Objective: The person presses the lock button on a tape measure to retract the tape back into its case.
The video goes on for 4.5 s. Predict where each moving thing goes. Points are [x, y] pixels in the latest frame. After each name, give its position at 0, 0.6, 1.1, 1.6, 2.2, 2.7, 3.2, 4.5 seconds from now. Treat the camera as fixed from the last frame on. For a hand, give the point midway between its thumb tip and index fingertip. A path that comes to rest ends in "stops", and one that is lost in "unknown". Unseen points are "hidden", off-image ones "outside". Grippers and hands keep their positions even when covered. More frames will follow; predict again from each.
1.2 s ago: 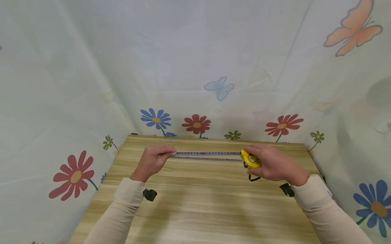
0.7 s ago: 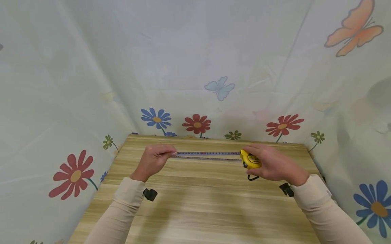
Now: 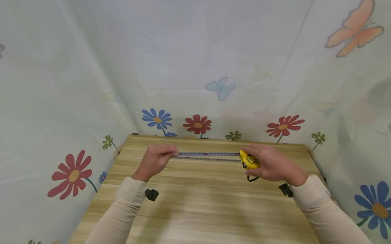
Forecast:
left hand: [176, 152] [177, 152] [178, 151] [178, 151] [179, 152] [181, 152] stops

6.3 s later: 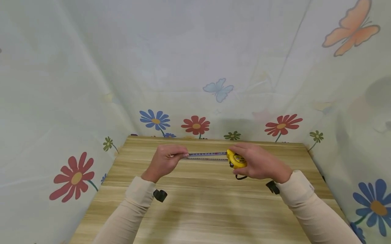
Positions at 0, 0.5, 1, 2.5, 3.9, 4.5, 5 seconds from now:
yellow tape measure: [236, 159] [234, 160] [232, 159] [228, 159] [225, 159] stops
right hand: [225, 161] [224, 161] [222, 161] [218, 160] [215, 161] stops

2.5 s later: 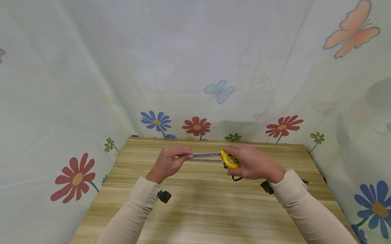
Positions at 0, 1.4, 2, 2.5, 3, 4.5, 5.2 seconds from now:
yellow tape measure: [230, 161] [226, 161] [225, 160] [224, 160] [221, 161] [216, 160] [211, 161]
left hand: [190, 155] [192, 155] [193, 155] [195, 154] [197, 155] [200, 151] [200, 155]
right hand: [220, 161] [216, 163] [214, 162] [213, 162] [211, 162] [206, 161] [203, 163]

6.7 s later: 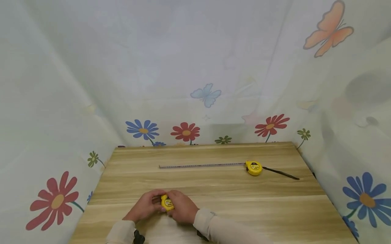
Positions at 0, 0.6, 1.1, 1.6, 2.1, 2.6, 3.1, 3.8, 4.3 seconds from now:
yellow tape measure: [254, 168] [254, 168] [254, 168] [251, 168] [255, 161] [261, 157] [262, 156] [265, 154] [265, 155]
left hand: [164, 198] [155, 170] [158, 166] [160, 166] [156, 158] [147, 150] [139, 151] stops
right hand: [163, 201] [198, 173] [239, 162] [244, 167] [246, 159] [246, 156] [249, 159] [251, 151] [251, 151]

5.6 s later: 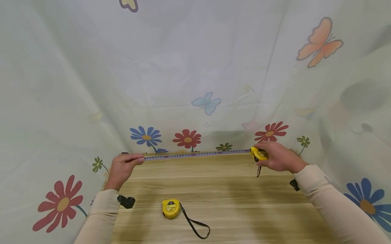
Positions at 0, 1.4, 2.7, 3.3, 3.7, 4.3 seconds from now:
right hand: [250, 155] [248, 154] [244, 155] stops

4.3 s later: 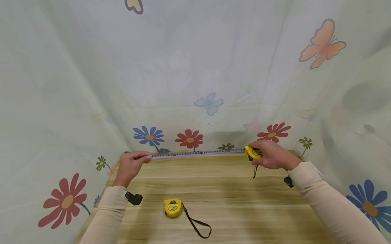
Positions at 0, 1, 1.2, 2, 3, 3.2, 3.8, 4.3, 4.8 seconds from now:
left hand: [149, 154] [153, 154] [152, 154] [155, 154] stops

